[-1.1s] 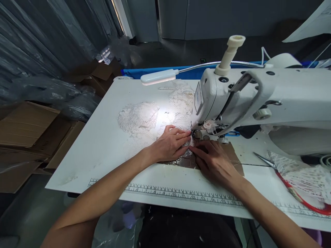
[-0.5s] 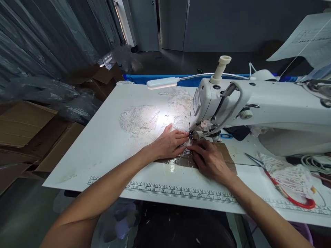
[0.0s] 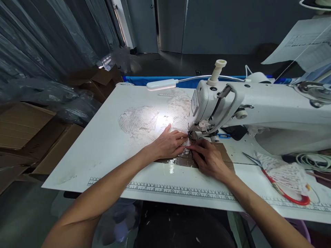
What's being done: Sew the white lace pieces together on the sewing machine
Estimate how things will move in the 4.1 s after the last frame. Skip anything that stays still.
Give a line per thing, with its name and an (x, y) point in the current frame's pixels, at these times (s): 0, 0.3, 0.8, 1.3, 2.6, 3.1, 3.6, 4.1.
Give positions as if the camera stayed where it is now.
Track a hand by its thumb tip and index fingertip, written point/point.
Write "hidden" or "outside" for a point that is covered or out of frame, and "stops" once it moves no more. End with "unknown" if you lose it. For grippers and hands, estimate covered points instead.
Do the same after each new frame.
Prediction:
white lace piece: (179, 144) (179, 144) (181, 141) (181, 136) (183, 135) (180, 135) (182, 138) (181, 135)
blue thread snips: (221, 136) (221, 136) (221, 136) (221, 136) (221, 136) (220, 136) (219, 157) hidden
left hand: (185, 147)/(190, 142) (186, 147)/(190, 141) (186, 144)/(189, 138) (186, 140)/(186, 134) (189, 143)/(187, 143) (182, 148)/(184, 150) (190, 145)/(189, 140) (187, 142)/(188, 136)
right hand: (194, 153)/(187, 149) (195, 155)/(187, 149) (196, 153)/(187, 146) (199, 147)/(193, 138) (202, 148)/(195, 143) (218, 138)/(214, 132) (215, 159)/(216, 161) (197, 144)/(201, 145)

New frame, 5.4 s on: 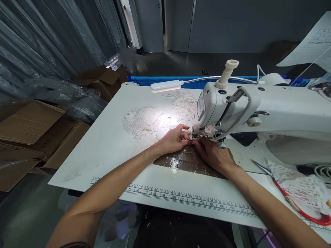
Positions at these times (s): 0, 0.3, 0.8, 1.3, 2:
white lace piece: (185, 135) (184, 143) (188, 138) (186, 136) (186, 136)
left hand: (191, 144)/(192, 133) (189, 139)/(186, 138) (194, 147)/(192, 147) (193, 147)/(189, 148) (190, 149)/(192, 149)
right hand: (195, 145)/(199, 145) (215, 155)/(215, 151) (209, 146)/(205, 146) (202, 151)/(194, 144) (208, 150)/(199, 143)

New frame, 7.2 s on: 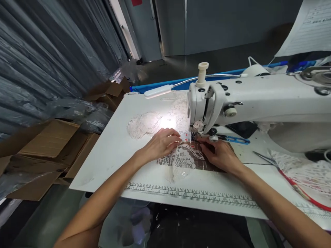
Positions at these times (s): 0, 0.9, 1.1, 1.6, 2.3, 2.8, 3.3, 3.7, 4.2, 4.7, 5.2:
white lace piece: (179, 157) (180, 160) (179, 159) (180, 153) (181, 145) (183, 147) stops
left hand: (179, 145)/(182, 143) (187, 157)/(185, 152) (183, 149)/(181, 152) (188, 144)/(184, 137) (187, 155)/(189, 154) (187, 155)/(189, 154) (188, 155)/(191, 154) (188, 156)/(190, 156) (187, 156)/(190, 156) (190, 159)/(188, 153) (188, 156)/(187, 150)
right hand: (202, 146)/(197, 140) (191, 158)/(189, 161) (190, 160)/(192, 162) (198, 150)/(200, 150) (205, 152)/(195, 150) (203, 162)/(191, 161) (202, 163)/(190, 161) (203, 155)/(191, 149) (202, 153)/(191, 147) (202, 160)/(190, 158) (201, 160)/(190, 159)

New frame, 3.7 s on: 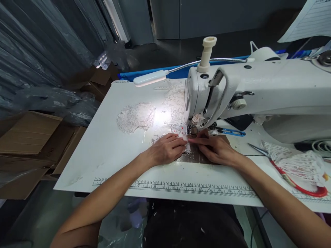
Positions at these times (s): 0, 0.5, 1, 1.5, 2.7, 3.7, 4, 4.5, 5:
left hand: (184, 151)/(186, 151) (183, 150)/(187, 150) (186, 154)/(184, 147) (184, 151)/(183, 144) (184, 150)/(184, 140) (183, 143)/(187, 136) stops
right hand: (200, 148)/(187, 144) (198, 147)/(186, 141) (199, 154)/(186, 153) (198, 154)/(186, 153) (198, 154)/(186, 151) (196, 150)/(186, 146) stops

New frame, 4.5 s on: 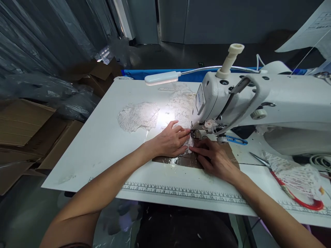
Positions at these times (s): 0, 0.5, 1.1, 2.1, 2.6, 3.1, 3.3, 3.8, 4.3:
white lace piece: (184, 142) (183, 141) (184, 139) (183, 138) (184, 136) (184, 133) stops
left hand: (187, 148)/(190, 140) (188, 147)/(190, 140) (189, 148)/(191, 139) (189, 148)/(190, 143) (189, 143)/(190, 138) (189, 140)/(189, 134) (189, 145)/(191, 143) (189, 137)/(190, 139) (189, 136)/(190, 138)
right hand: (199, 156)/(188, 150) (198, 156)/(189, 150) (198, 155)/(188, 149) (199, 156)/(190, 150) (200, 151)/(190, 145) (208, 145)/(201, 142) (210, 144)/(208, 145) (198, 152)/(190, 144) (201, 150)/(193, 140)

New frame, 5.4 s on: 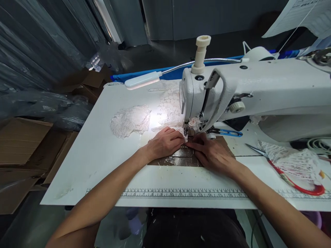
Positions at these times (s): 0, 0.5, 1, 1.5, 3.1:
right hand: (196, 149)/(186, 145) (196, 149)/(185, 141) (198, 147)/(187, 139) (196, 151)/(185, 143) (203, 133)/(200, 137)

